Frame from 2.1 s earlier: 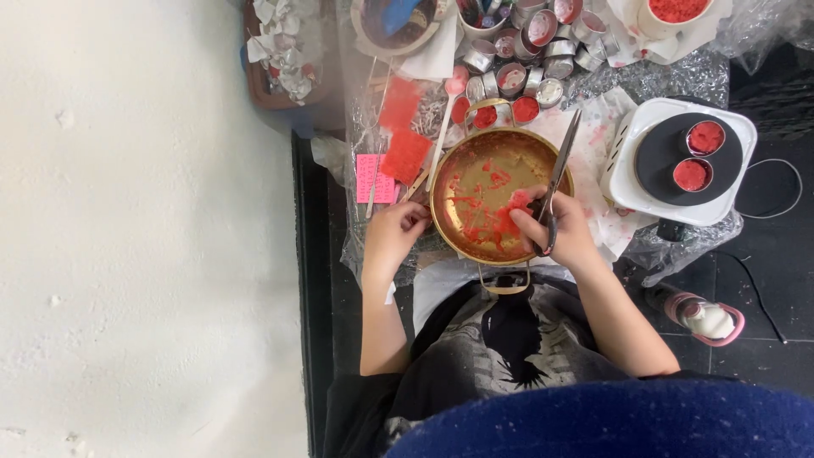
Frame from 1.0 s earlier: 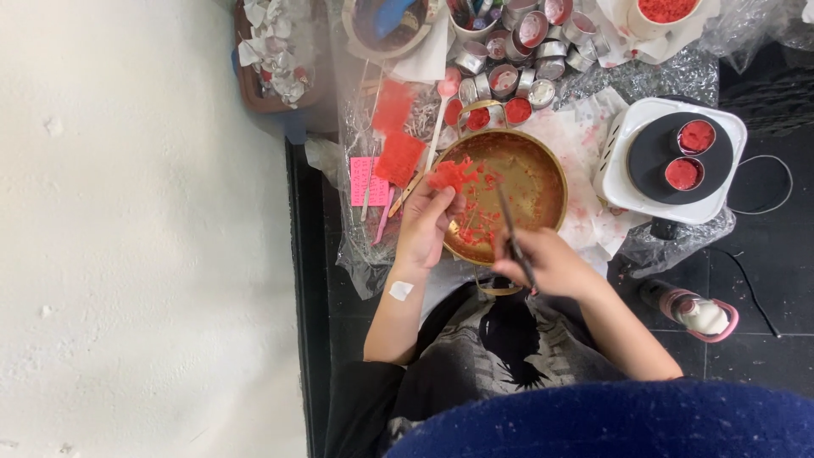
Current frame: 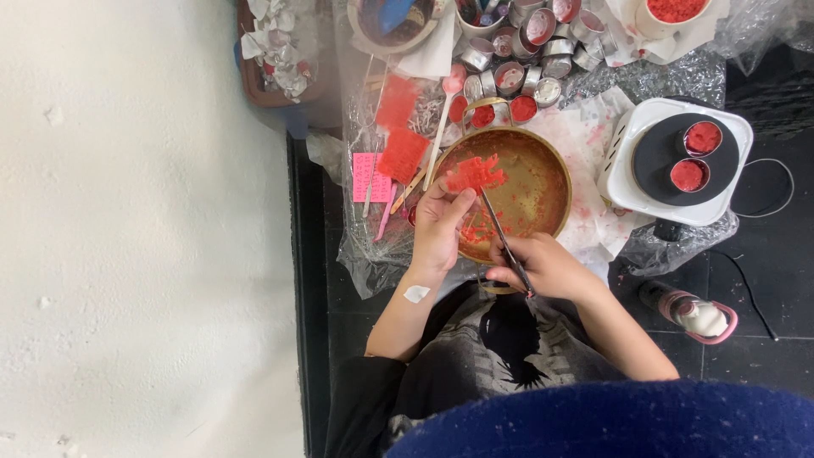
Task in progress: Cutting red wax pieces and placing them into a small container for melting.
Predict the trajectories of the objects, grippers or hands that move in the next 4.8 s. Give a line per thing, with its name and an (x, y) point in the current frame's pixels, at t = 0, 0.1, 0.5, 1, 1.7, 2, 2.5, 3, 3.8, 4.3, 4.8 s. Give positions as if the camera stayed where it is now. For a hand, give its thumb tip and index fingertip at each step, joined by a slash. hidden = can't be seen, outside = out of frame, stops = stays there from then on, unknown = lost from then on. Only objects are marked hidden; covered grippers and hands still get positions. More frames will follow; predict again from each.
black-handled scissors: (504, 242) (504, 242) (503, 242) (502, 241) (503, 244) (511, 248) (513, 247) stops
jagged red wax sheet: (474, 174) (474, 175) (473, 174) (473, 175) (473, 182) (474, 192) (483, 197) (487, 181) (472, 203) stops
left hand: (467, 194)/(462, 186) (468, 194)/(464, 185) (468, 193)/(463, 189) (469, 194)/(462, 194) (460, 198)/(463, 188) (461, 203)/(460, 187) (466, 201)/(463, 194) (481, 208)/(477, 182) (466, 217)/(469, 179) (464, 210)/(469, 176) (461, 208)/(464, 172)
right hand: (487, 277)/(506, 264) (487, 278)/(505, 265) (488, 278)/(504, 264) (486, 279)/(507, 264) (494, 284)/(510, 267) (502, 284)/(518, 269) (511, 288)/(528, 272) (514, 283)/(532, 271) (521, 291)/(536, 272) stops

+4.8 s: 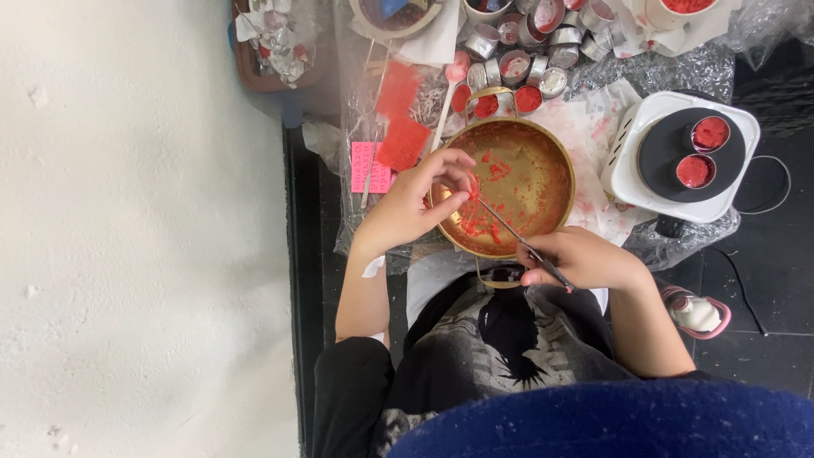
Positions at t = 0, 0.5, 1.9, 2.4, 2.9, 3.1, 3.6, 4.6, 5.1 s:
black-handled scissors: (521, 240) (522, 242) (542, 194) (545, 189) (565, 190) (564, 193) (571, 190) (574, 172) (523, 234)
jagged red wax sheet: (474, 190) (476, 190) (479, 164) (479, 164) (479, 164) (479, 164) (499, 171) (509, 205) (487, 187)
left hand: (465, 201)/(470, 164) (468, 201)/(475, 166) (487, 220)/(489, 182) (464, 212)/(466, 190) (414, 201)/(415, 190) (437, 180)/(435, 168) (480, 170)/(477, 161) (504, 216)/(509, 201) (480, 195)/(476, 167)
right hand: (521, 284)/(540, 268) (521, 283)/(536, 268) (501, 223)/(503, 214) (507, 214)/(506, 212) (526, 218)/(535, 207) (526, 231)/(537, 204) (533, 223)/(537, 205) (536, 198)/(533, 190) (511, 271)/(517, 262)

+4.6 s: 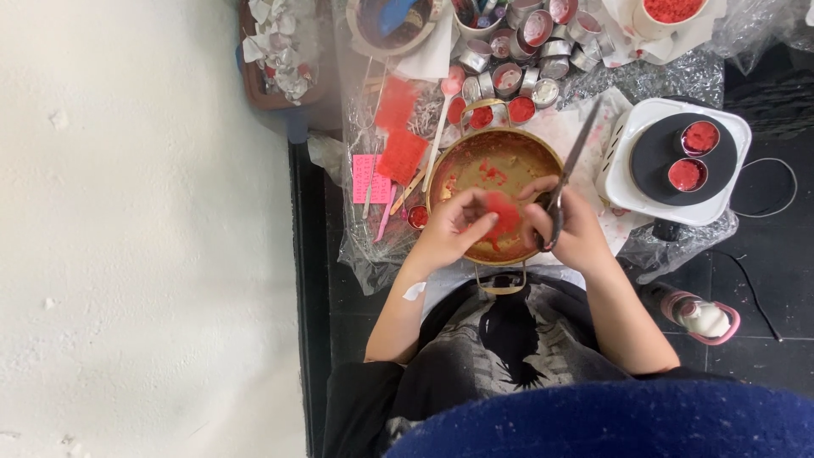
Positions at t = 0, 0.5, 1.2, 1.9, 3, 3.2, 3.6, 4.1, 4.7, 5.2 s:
black-handled scissors: (563, 181) (517, 242) (526, 274) (522, 268) (525, 269) (525, 268) (522, 266) (521, 267) (521, 268) (527, 274)
jagged red wax sheet: (501, 214) (479, 197) (465, 198) (461, 209) (462, 208) (462, 209) (462, 209) (467, 210) (471, 213) (473, 226)
left hand: (498, 225)/(503, 210) (473, 204)/(469, 178) (465, 198)/(473, 185) (465, 212)/(472, 199) (462, 210)/(471, 195) (463, 209)/(472, 196) (465, 211)/(473, 197) (467, 213)/(477, 198) (470, 213)/(479, 198) (475, 226)/(488, 220)
right hand: (528, 207)/(525, 199) (505, 279)/(512, 269) (517, 305)/(528, 290) (521, 304)/(526, 281) (523, 305)/(534, 290) (523, 307)/(534, 289) (521, 307)/(534, 290) (518, 307)/(531, 290) (521, 309)/(532, 294) (533, 314)/(543, 301)

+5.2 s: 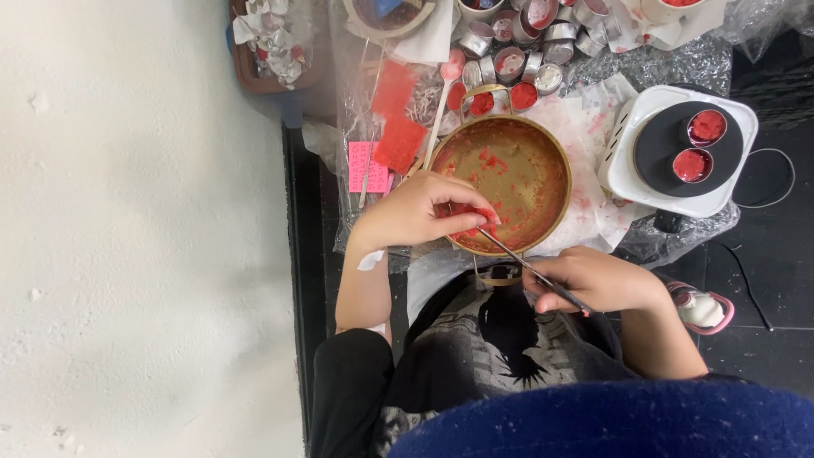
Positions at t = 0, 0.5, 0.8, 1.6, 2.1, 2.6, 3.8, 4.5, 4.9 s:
black-handled scissors: (530, 268) (540, 277) (538, 277) (535, 269) (540, 219) (526, 238) (518, 248) (524, 240) (520, 239)
jagged red wax sheet: (478, 220) (472, 241) (472, 243) (482, 239) (521, 159) (511, 178) (484, 194) (490, 177) (488, 185)
left hand: (479, 220)/(492, 214) (481, 242)/(495, 243) (481, 247)/(495, 252) (491, 250)/(500, 253) (452, 153)/(468, 135) (495, 197)/(486, 181) (467, 209)/(469, 195) (428, 206)/(431, 191) (416, 217)/(417, 192)
right hand: (536, 310)/(546, 297) (567, 317)/(567, 304) (564, 317)/(569, 302) (556, 311)/(569, 294) (553, 264)/(555, 261) (528, 288)/(533, 272) (525, 289)/(536, 280) (528, 283)/(539, 274) (518, 280)/(533, 270)

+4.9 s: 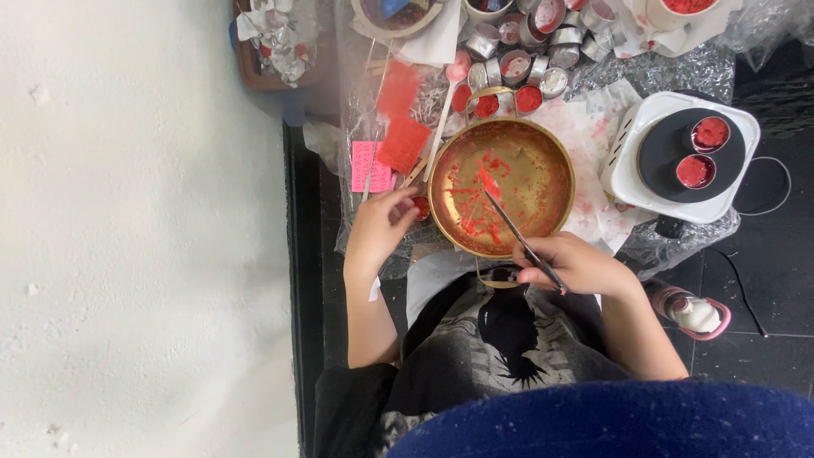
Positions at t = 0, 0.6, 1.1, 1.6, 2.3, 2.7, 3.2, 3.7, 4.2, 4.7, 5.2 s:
black-handled scissors: (521, 239) (523, 255) (521, 239) (518, 243) (523, 247) (525, 249) (527, 261) (529, 268) (533, 243) stops
jagged red wax sheet: (490, 184) (469, 182) (472, 188) (474, 194) (474, 191) (477, 191) (477, 206) (477, 220) (505, 185) (511, 181) (502, 194)
left hand: (417, 216)/(419, 191) (470, 187)/(472, 166) (475, 196)/(463, 173) (481, 203)/(466, 177) (477, 202)/(465, 169) (477, 203)/(472, 178) (481, 206)/(484, 195) (485, 224)/(492, 214) (482, 152)/(491, 127) (493, 198)/(484, 171) (484, 201)/(489, 180)
right hand: (519, 280)/(534, 270) (509, 283)/(526, 265) (513, 279)/(525, 265) (512, 282)/(524, 270) (522, 290)/(533, 278) (527, 291)/(539, 281) (535, 304)/(545, 290) (535, 309)/(547, 293) (539, 288)/(545, 275) (522, 284)/(536, 269) (524, 286)/(537, 271)

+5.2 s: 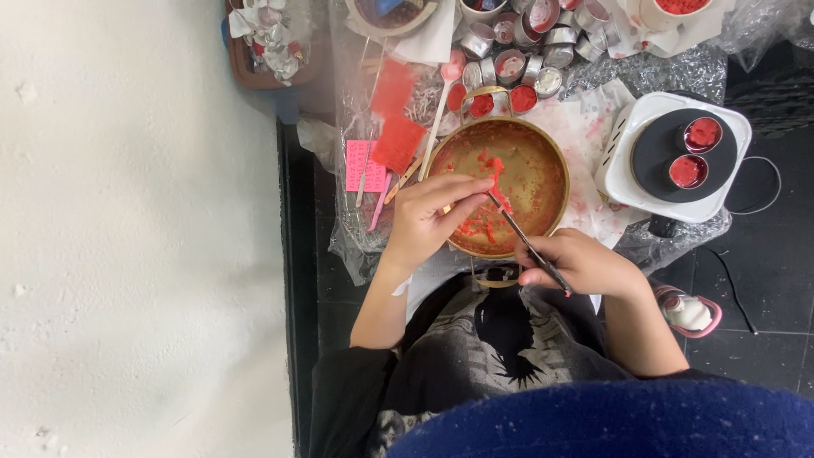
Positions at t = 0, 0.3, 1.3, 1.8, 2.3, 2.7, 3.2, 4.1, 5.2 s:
black-handled scissors: (525, 240) (525, 243) (531, 254) (527, 239) (542, 189) (563, 172) (570, 167) (554, 180) (502, 240)
jagged red wax sheet: (499, 192) (496, 193) (487, 218) (486, 204) (489, 210) (505, 197) (515, 192) (499, 199) (481, 182)
left hand: (480, 199)/(485, 178) (478, 199)/(488, 179) (471, 218)/(478, 205) (473, 207)/(486, 185) (471, 208)/(476, 198) (414, 196)/(416, 188) (431, 197)/(426, 174) (486, 203)/(489, 195) (471, 194)/(461, 190)
right hand: (521, 284)/(533, 269) (527, 287)/(540, 271) (549, 289)/(556, 285) (543, 279)/(551, 277) (500, 216)/(508, 210) (521, 197)/(525, 197) (530, 191)/(531, 193) (515, 207)/(516, 206) (486, 275)/(497, 252)

